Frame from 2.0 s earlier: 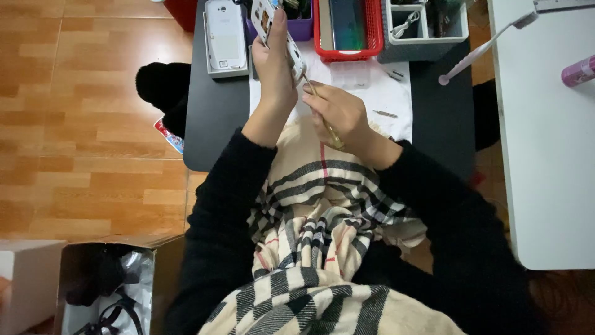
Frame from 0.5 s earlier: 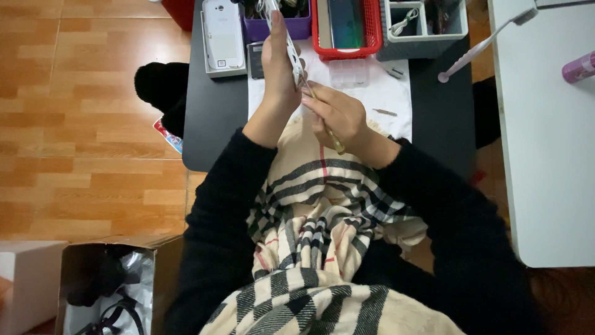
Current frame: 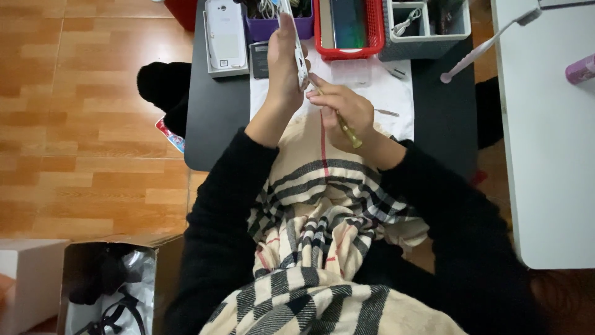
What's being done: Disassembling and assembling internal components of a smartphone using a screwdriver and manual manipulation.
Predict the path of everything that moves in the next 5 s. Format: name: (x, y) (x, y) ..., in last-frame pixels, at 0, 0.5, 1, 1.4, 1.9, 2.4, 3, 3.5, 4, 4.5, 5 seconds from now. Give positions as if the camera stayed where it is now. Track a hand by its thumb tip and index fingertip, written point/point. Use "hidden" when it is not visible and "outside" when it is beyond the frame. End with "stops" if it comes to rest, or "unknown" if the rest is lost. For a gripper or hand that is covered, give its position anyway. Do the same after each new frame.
white smartphone body: (295, 39) (302, 43) (304, 49) (307, 47) (293, 43) (303, 46) (307, 48) (304, 47) (316, 52) (308, 47) (316, 51)
yellow-handled screwdriver: (338, 117) (345, 112) (334, 123) (361, 102) (351, 109) (346, 114) (359, 110) (357, 112) (369, 109) stops
left hand: (283, 19)/(296, 43) (287, 19)/(304, 40) (290, 27)/(309, 44) (292, 30)/(314, 28) (271, 29)/(295, 42) (281, 33)/(298, 31) (285, 35)/(302, 29) (282, 36)/(299, 36) (300, 39)/(311, 38) (289, 35)/(298, 27) (302, 34)/(307, 23)
right hand: (325, 106)/(312, 99) (328, 98)/(313, 102) (321, 104)/(313, 100) (341, 89)/(336, 63) (334, 98)/(328, 91) (335, 99)/(330, 93) (337, 101)/(334, 100) (344, 98)/(342, 104) (351, 89)/(349, 97) (350, 93)/(345, 94) (351, 96)/(342, 100)

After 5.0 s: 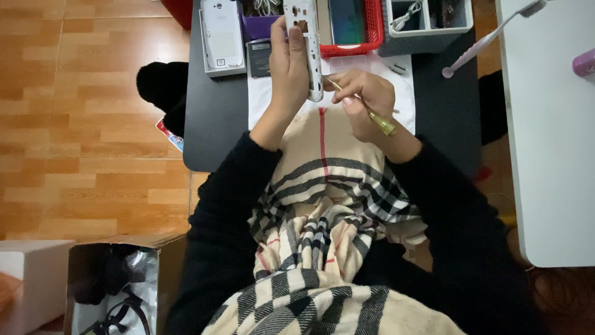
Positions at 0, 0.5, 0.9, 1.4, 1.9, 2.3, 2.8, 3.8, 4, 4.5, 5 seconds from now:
white smartphone body: (309, 48) (315, 50) (322, 57) (319, 55) (323, 60) (322, 59) (319, 58) (332, 68) (331, 68) (334, 69) (338, 69)
yellow-handled screwdriver: (363, 108) (359, 109) (368, 103) (370, 104) (378, 102) (378, 103) (368, 106) (375, 97) (374, 93) (376, 91) (399, 73)
left hand: (294, 32)/(300, 20) (301, 35)/(309, 25) (306, 45)/(314, 33) (301, 42)/(308, 29) (310, 48)/(313, 29) (308, 47)/(309, 30) (304, 47)/(310, 34) (321, 58)/(325, 39) (320, 56)/(327, 39) (322, 58)/(322, 39) (328, 59)/(327, 38)
right hand: (345, 94)/(336, 99) (346, 90)/(336, 97) (354, 83)/(351, 89) (357, 95)/(350, 94) (361, 90)/(351, 92) (359, 95)/(351, 98) (355, 97)/(343, 99) (362, 86)/(356, 86) (362, 82)/(354, 83) (360, 75)/(354, 79) (388, 65)/(379, 64)

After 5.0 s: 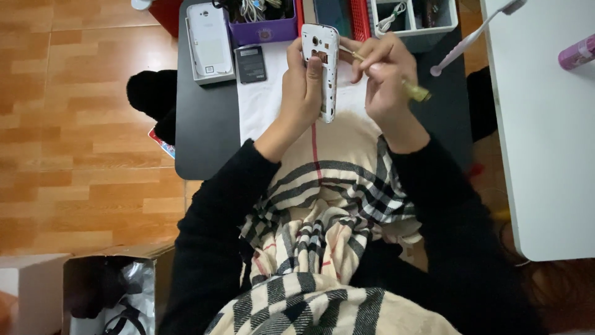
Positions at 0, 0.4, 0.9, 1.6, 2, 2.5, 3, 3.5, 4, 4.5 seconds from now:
white smartphone body: (325, 71) (328, 71) (328, 70) (326, 74) (327, 72) (329, 73) (332, 75) (331, 71) (334, 71) (339, 78)
yellow-handled screwdriver: (386, 73) (389, 76) (386, 84) (393, 68) (397, 68) (408, 62) (417, 59) (409, 65) (387, 76) (410, 62)
left hand: (315, 62)/(313, 41) (318, 60)/(321, 40) (321, 65)/(321, 35) (340, 81)/(337, 43) (344, 84)/(333, 41) (345, 86)/(336, 42) (348, 93)/(337, 46) (343, 91)/(324, 35) (346, 95)/(327, 37) (351, 107)/(339, 49)
right hand: (374, 66)/(365, 65) (369, 68)/(363, 70) (363, 71)/(358, 73) (376, 59)/(367, 66) (381, 57)/(372, 69) (393, 55)/(386, 60) (397, 51)/(391, 62) (395, 51)/(383, 69) (382, 103)/(361, 81) (390, 53)/(387, 66)

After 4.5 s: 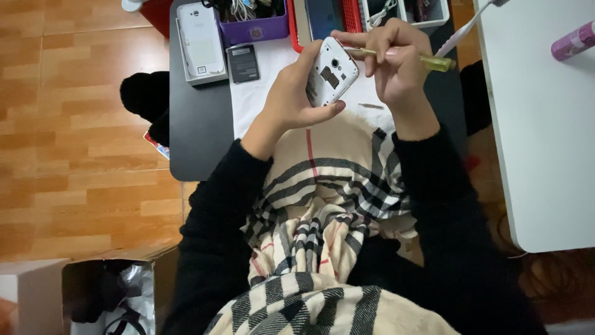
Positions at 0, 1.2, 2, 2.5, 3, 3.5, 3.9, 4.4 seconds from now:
white smartphone body: (330, 74) (317, 66) (320, 71) (320, 72) (321, 69) (316, 61) (315, 59) (320, 64)
yellow-handled screwdriver: (400, 57) (414, 66) (415, 60) (413, 60) (421, 45) (371, 81) (356, 87) (356, 87)
left hand: (343, 104)/(329, 46) (333, 89)/(311, 28) (336, 95)/(326, 34) (334, 96)/(329, 38) (333, 92)/(325, 35) (333, 86)/(314, 22) (335, 84)/(314, 25) (339, 93)/(324, 27)
right hand: (380, 48)/(378, 61) (381, 58)/(371, 75) (381, 57)/(369, 71) (384, 53)/(376, 66) (400, 29)/(382, 40) (370, 90)/(365, 70) (359, 59)/(352, 53) (326, 75)/(322, 27)

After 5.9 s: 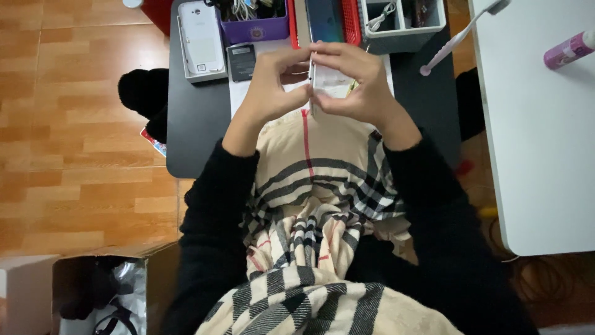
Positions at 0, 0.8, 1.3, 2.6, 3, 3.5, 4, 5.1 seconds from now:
white smartphone body: (311, 79) (305, 82) (311, 81) (317, 84) (316, 85) (315, 85) (316, 89) (320, 95)
yellow-handled screwdriver: (353, 87) (353, 87) (353, 87) (377, 84) (379, 88) (365, 90) (367, 105) (367, 72)
left hand: (306, 87)/(328, 54) (306, 95)/(290, 90) (310, 94)/(326, 73) (329, 101)/(323, 60) (329, 101)/(322, 61) (328, 103)/(321, 61) (332, 106)/(321, 64) (336, 113)/(322, 70)
right hand: (308, 93)/(311, 56) (307, 104)/(305, 69) (309, 95)/(310, 65) (373, 78)/(369, 80) (370, 89)/(367, 91) (368, 84)/(362, 89) (367, 93)/(355, 97) (353, 64)/(367, 94)

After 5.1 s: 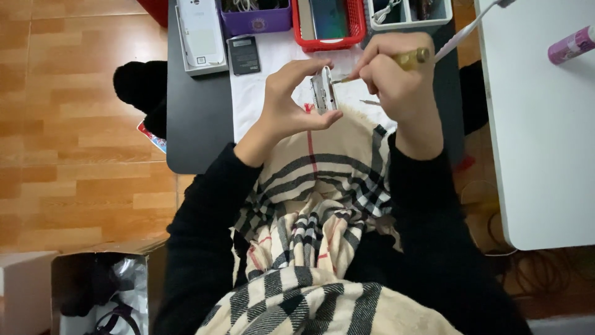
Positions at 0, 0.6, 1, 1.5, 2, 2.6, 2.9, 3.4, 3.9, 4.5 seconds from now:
white smartphone body: (324, 90) (323, 92) (321, 90) (321, 91) (318, 90) (320, 90) (318, 88) (318, 85) (321, 91) (314, 73)
yellow-handled screwdriver: (383, 68) (384, 93) (383, 95) (380, 102) (380, 92) (368, 112) (374, 101) (350, 121) (364, 104) (417, 85)
left hand: (341, 109)/(328, 64) (338, 109)/(327, 64) (339, 109)/(325, 63) (342, 111)/(324, 63) (330, 108)/(325, 64) (336, 104)/(325, 65) (332, 104)/(323, 63) (329, 100)/(322, 62) (342, 108)/(328, 65) (333, 87)/(315, 46)
right hand: (361, 58)/(374, 89) (369, 83)/(356, 95) (373, 87)/(358, 93) (358, 102)/(350, 98) (379, 88)/(358, 94) (365, 102)/(351, 108) (372, 99)/(354, 99) (339, 113)/(333, 109) (358, 101)/(344, 99) (408, 68)/(398, 72)

